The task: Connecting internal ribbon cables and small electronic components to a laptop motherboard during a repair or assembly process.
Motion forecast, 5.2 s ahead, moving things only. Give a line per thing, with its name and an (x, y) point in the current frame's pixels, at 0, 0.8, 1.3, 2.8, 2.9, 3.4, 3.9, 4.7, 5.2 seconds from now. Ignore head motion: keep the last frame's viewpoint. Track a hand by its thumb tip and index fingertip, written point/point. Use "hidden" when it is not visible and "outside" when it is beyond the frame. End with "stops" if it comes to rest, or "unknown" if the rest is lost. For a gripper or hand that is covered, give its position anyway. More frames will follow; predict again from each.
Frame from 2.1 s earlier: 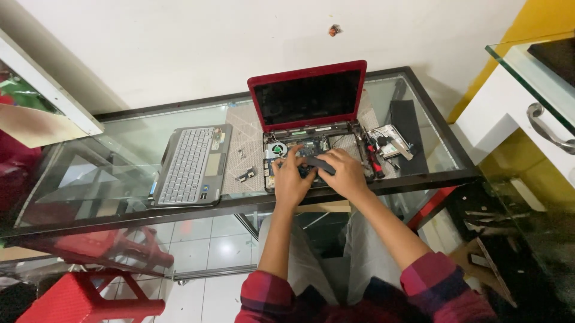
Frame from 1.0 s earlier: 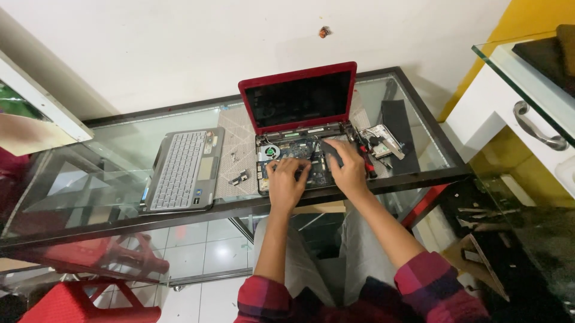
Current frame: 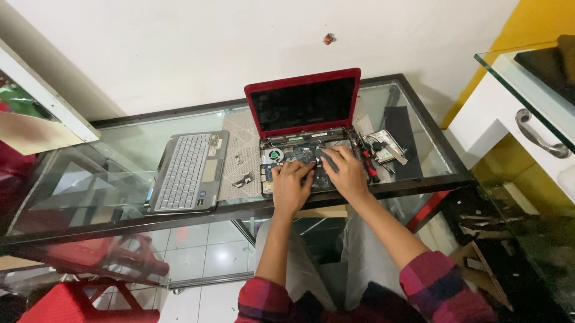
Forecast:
dark gray electric screwdriver: (328, 161) (331, 161) (336, 155) (339, 162) (337, 160) (326, 167) stops
metal heatsink with flat heat pipe: (299, 154) (299, 154) (299, 154) (291, 160) (289, 158) (293, 155) (290, 158) stops
left hand: (313, 172)/(315, 167) (313, 172)/(319, 162) (312, 173)/(318, 163) (318, 160)/(312, 158) (314, 157)/(310, 157) (310, 149)/(307, 152) (310, 153)/(303, 155) (307, 152)/(304, 154) (304, 155)/(298, 153)
right hand: (323, 158)/(322, 152) (325, 157)/(326, 152) (333, 152)/(334, 147) (332, 159)/(325, 152) (331, 160)/(325, 146) (320, 166)/(313, 153) (317, 173)/(309, 168) (323, 166)/(310, 163) (319, 168)/(310, 165)

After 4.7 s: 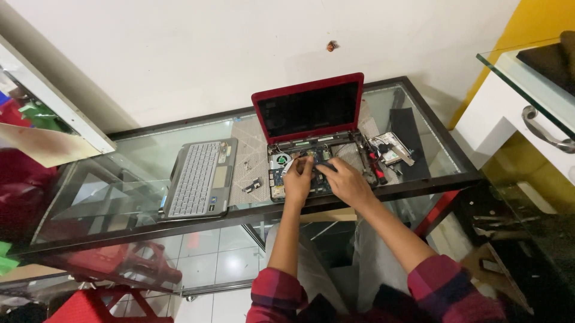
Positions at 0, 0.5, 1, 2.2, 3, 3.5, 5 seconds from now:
dark gray electric screwdriver: (327, 168) (327, 172) (331, 174) (329, 171) (341, 160) (318, 178) (325, 178)
left hand: (312, 157)/(310, 158) (309, 160)/(304, 158) (308, 160)/(307, 157) (291, 150)/(302, 148) (301, 165)/(304, 168) (301, 169)/(307, 160) (295, 169)/(302, 161)
right hand: (329, 170)/(316, 168) (325, 172)/(316, 170) (329, 172)/(322, 170) (325, 170)/(320, 161) (334, 158)/(331, 145) (314, 175)/(311, 169) (320, 171)/(314, 167)

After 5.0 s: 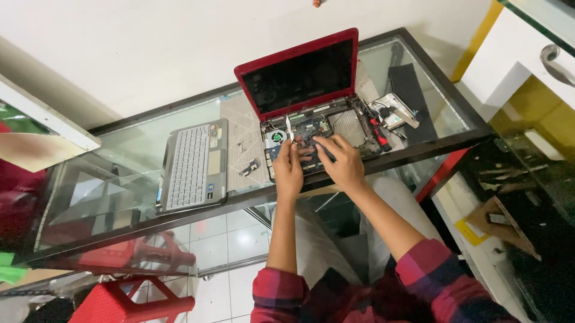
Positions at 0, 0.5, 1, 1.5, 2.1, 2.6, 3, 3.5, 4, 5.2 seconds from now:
dark gray electric screwdriver: (326, 152) (325, 149) (332, 146) (328, 148) (333, 147) (333, 146) (334, 147) (335, 148) (340, 149) (343, 150)
metal heatsink with flat heat pipe: (293, 139) (295, 138) (293, 137) (293, 138) (289, 139) (288, 138) (290, 138) (290, 138) (289, 138) (303, 147)
left hand: (293, 146)/(300, 137) (291, 147)/(298, 137) (290, 144)/(295, 137) (289, 146)/(296, 140) (286, 147)/(293, 141) (288, 146)/(294, 139) (288, 146)/(295, 137) (287, 147)/(293, 138) (285, 147)/(292, 138) (305, 149)/(307, 138)
right hand: (320, 145)/(314, 141) (319, 144)/(316, 140) (326, 138)/(322, 134) (323, 142)/(320, 138) (328, 140)/(323, 135) (327, 139)/(324, 133) (329, 139)/(324, 134) (330, 141)/(326, 138) (335, 141)/(330, 140) (332, 141)/(336, 136)

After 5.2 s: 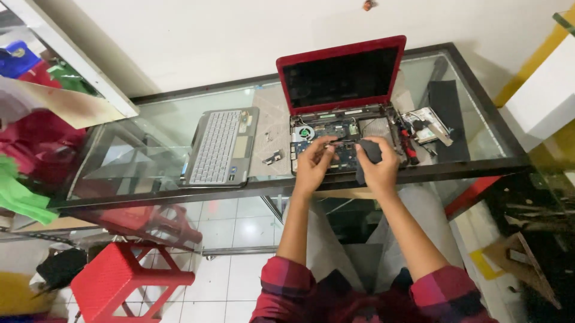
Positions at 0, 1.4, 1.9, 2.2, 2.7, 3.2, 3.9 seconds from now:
metal heatsink with flat heat pipe: (331, 145) (270, 159) stops
small round black component: (418, 125) (418, 125) (418, 125) (418, 125) (418, 125) (415, 116) (383, 103)
left hand: (331, 148)/(335, 138) (257, 160)/(257, 157) (262, 140)/(263, 135) (266, 137)/(265, 135) (344, 111)/(346, 99) (420, 126)/(422, 120) (381, 108)/(387, 100)

